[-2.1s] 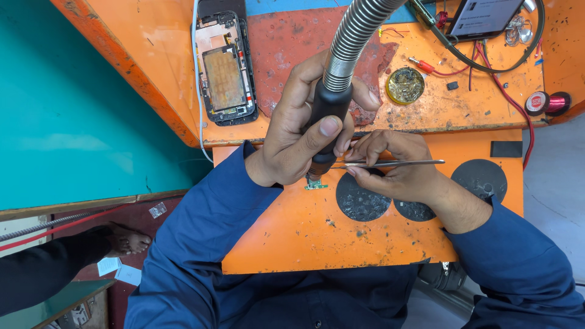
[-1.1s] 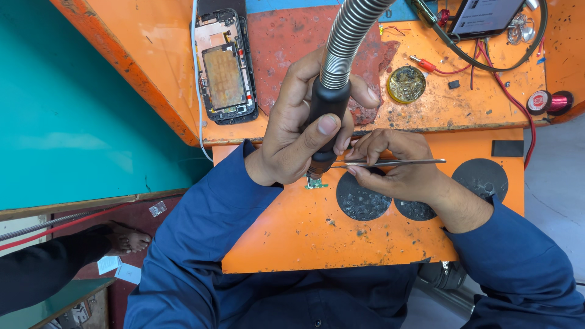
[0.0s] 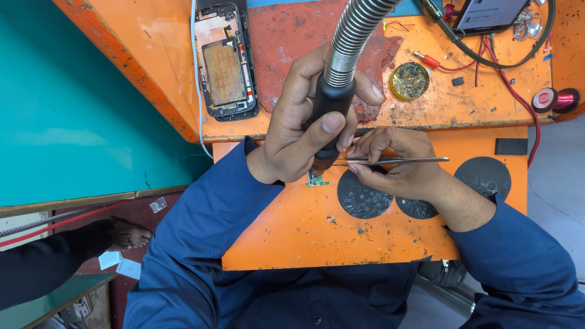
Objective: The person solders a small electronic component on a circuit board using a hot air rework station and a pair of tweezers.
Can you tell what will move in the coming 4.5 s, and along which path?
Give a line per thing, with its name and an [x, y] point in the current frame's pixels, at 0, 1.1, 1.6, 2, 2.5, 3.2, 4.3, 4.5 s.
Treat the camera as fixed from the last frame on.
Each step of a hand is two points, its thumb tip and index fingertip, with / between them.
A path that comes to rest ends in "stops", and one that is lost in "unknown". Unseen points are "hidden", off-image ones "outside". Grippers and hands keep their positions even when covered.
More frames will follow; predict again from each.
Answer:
metal tweezers: [390, 162] [383, 166] [376, 172] stops
right hand: [353, 167]/[377, 162] [349, 173]/[372, 168] [346, 182]/[367, 174] stops

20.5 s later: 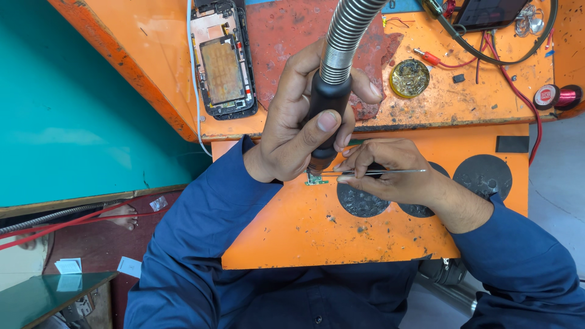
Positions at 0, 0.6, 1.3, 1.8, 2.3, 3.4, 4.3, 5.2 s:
metal tweezers: [373, 172] [373, 172] [373, 173] [374, 171] [472, 126] hidden hidden [426, 213]
right hand: [345, 182]/[364, 173] [344, 183]/[364, 174] [344, 182]/[364, 174] [345, 182]/[365, 173] [423, 128]/[426, 127] outside outside [393, 193]/[387, 176]

